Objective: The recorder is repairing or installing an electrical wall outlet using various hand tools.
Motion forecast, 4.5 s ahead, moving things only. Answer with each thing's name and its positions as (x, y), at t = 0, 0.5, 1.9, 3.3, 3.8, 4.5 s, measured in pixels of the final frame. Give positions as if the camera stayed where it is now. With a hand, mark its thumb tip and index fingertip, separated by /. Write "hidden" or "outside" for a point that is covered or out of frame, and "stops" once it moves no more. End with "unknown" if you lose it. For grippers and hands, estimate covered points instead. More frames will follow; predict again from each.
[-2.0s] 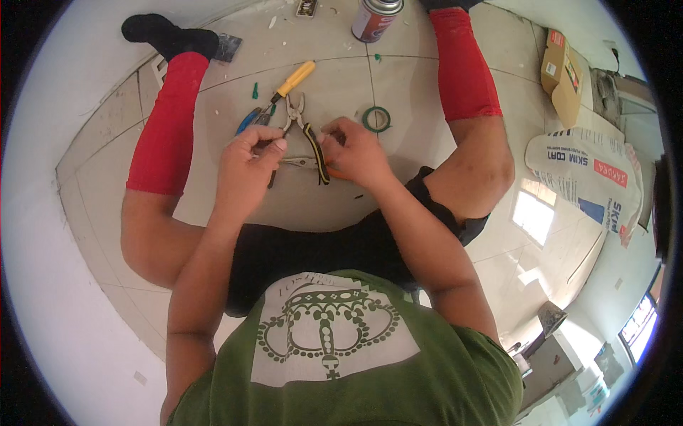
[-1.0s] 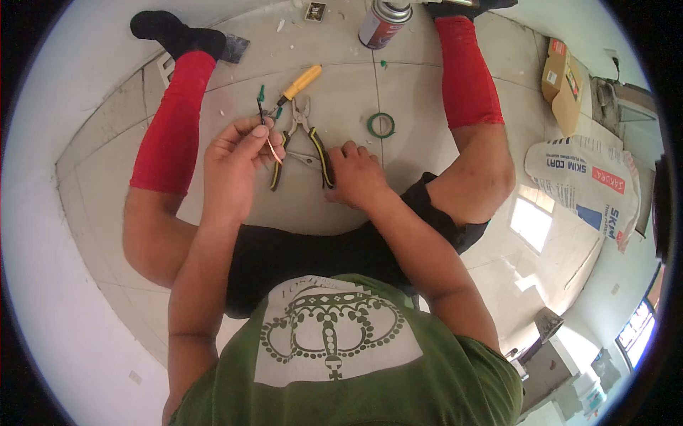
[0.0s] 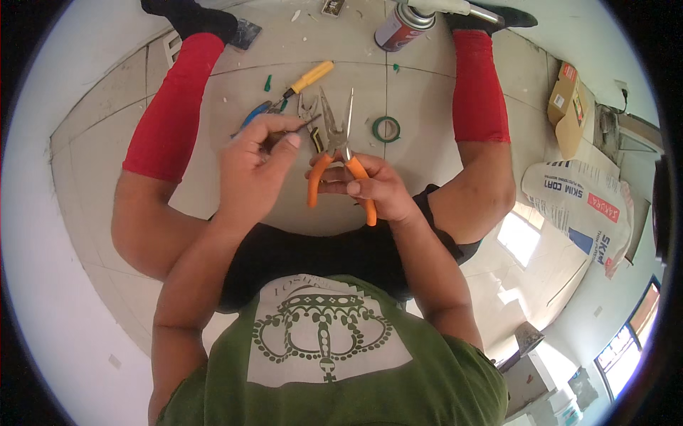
orange-handled long-nose pliers: (339, 151) (347, 137) (328, 144) (317, 143) (319, 148) (325, 141)
short copper wire: (304, 126) (283, 110) (284, 108) (297, 132) (305, 135) (297, 128)
left hand: (292, 136)/(295, 126) (280, 123)/(281, 123) (277, 120)/(281, 117) (291, 138)/(293, 134) (296, 140)/(294, 138) (286, 134)/(293, 141)
right hand: (349, 189)/(323, 156) (336, 174)/(350, 160) (325, 179)/(332, 168) (315, 178)/(329, 170) (313, 176)/(328, 166) (319, 168)/(319, 162)

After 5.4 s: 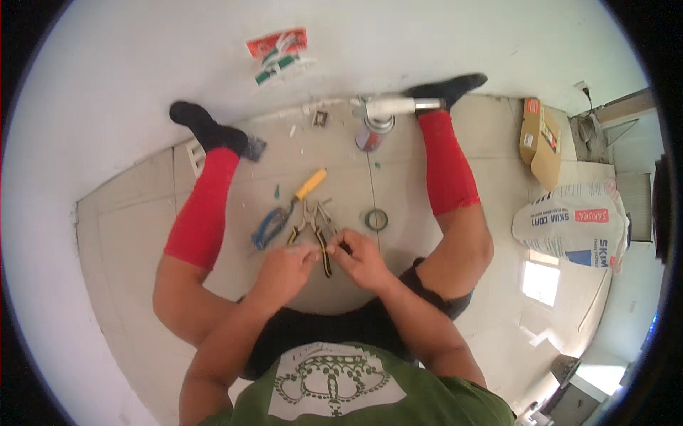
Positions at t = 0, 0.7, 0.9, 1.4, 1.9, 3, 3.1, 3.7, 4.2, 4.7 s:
left hand: (318, 257)/(315, 252) (315, 255)/(314, 252) (320, 258)/(318, 253) (319, 258)/(317, 256) (296, 231)/(295, 226) (291, 52)/(290, 54) (290, 52)/(288, 55) (301, 55)/(299, 60) (299, 53)/(297, 59) (307, 48)/(306, 53)
right hand: (331, 249)/(335, 246) (331, 250)/(334, 253) (331, 251)/(336, 251) (331, 253)/(334, 250) (327, 257)/(328, 227) (323, 280)/(323, 260) stops

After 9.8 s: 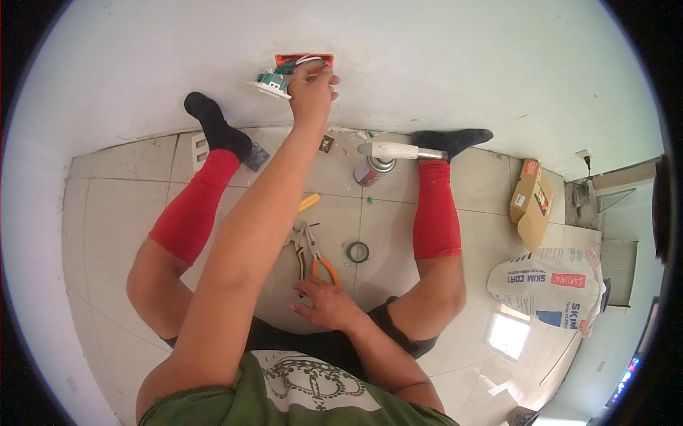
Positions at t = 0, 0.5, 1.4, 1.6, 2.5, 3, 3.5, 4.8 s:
white and green electrical outlet: (271, 85) (277, 80) (287, 81) (283, 82) (284, 82) (307, 92) stops
left hand: (331, 71)/(325, 65) (328, 70)/(323, 65) (330, 67)/(322, 59) (328, 68)/(321, 60) (328, 76)/(319, 62) (323, 69)/(321, 63) (312, 57)/(308, 60) (314, 64)/(312, 62)
right hand: (295, 306)/(298, 286) (295, 306)/(299, 285) (295, 307)/(299, 285) (295, 306)/(298, 285) (294, 306)/(298, 286) (300, 288)/(306, 274) (295, 298)/(300, 280) (293, 302)/(299, 284)

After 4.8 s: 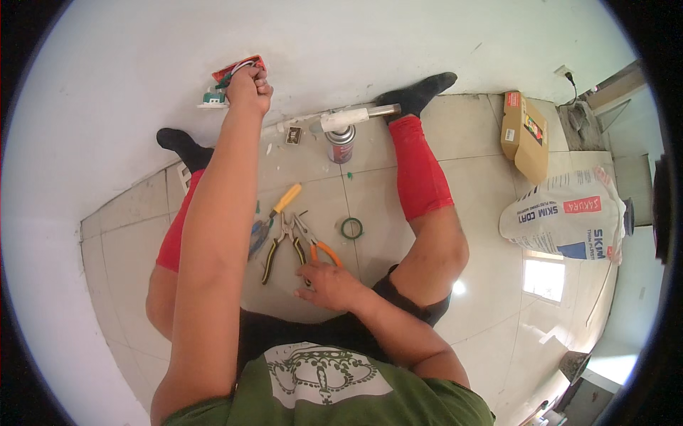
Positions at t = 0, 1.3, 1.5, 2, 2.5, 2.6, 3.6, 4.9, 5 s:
short copper wire: hidden hidden hidden hidden hidden hidden (353, 199) (364, 218) (367, 209)
left hand: (259, 68)/(257, 67) (265, 69)/(263, 71) (266, 69)/(264, 70) (267, 69)/(268, 68) (264, 71)/(266, 75) (273, 85)/(276, 88) (342, 201)/(342, 191) (332, 205)/(341, 193) (332, 206)/(342, 193)
right hand: (300, 292)/(303, 273) (300, 291)/(303, 274) (301, 293)/(303, 276) (301, 295)/(303, 277) (301, 291)/(304, 273) (303, 285)/(306, 266) (344, 226)/(353, 209) (374, 209)/(366, 201) (378, 207)/(371, 198)

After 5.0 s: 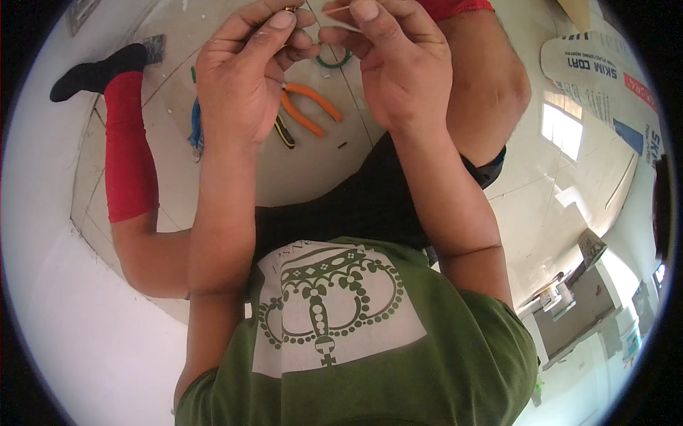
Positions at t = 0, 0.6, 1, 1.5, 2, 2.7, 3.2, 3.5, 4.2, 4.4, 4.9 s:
short copper wire: (341, 9) (375, 8) (351, 13) (386, 25) (365, 24) (369, 28) (322, 21) (325, 23) (319, 20) (310, 26) (307, 18)
small brass fitting: (290, 10) (307, 7) (311, 11) (310, 8) (319, 8) (318, 15) (314, 20) (309, 16) (286, 22) (277, 26) (271, 17)
left hand: (271, 23)/outside (284, 17)/(316, 3) (295, 21)/(314, 5) (293, 15)/outside (286, 22)/outside (291, 24)/(300, 1) (297, 31)/(301, 10) (294, 27)/(294, 8) (261, 35)/(259, 14) (244, 39)/(243, 21) (235, 34)/(236, 16)
right hand: outside (361, 7)/outside (343, 8)/(338, 5) (352, 12)/(359, 14) (332, 25)/(341, 15) (336, 25)/(337, 19) (329, 25)/(325, 32) (335, 23)/(331, 25) outside/(341, 41) (352, 6)/(335, 45) (333, 27)/(333, 33)

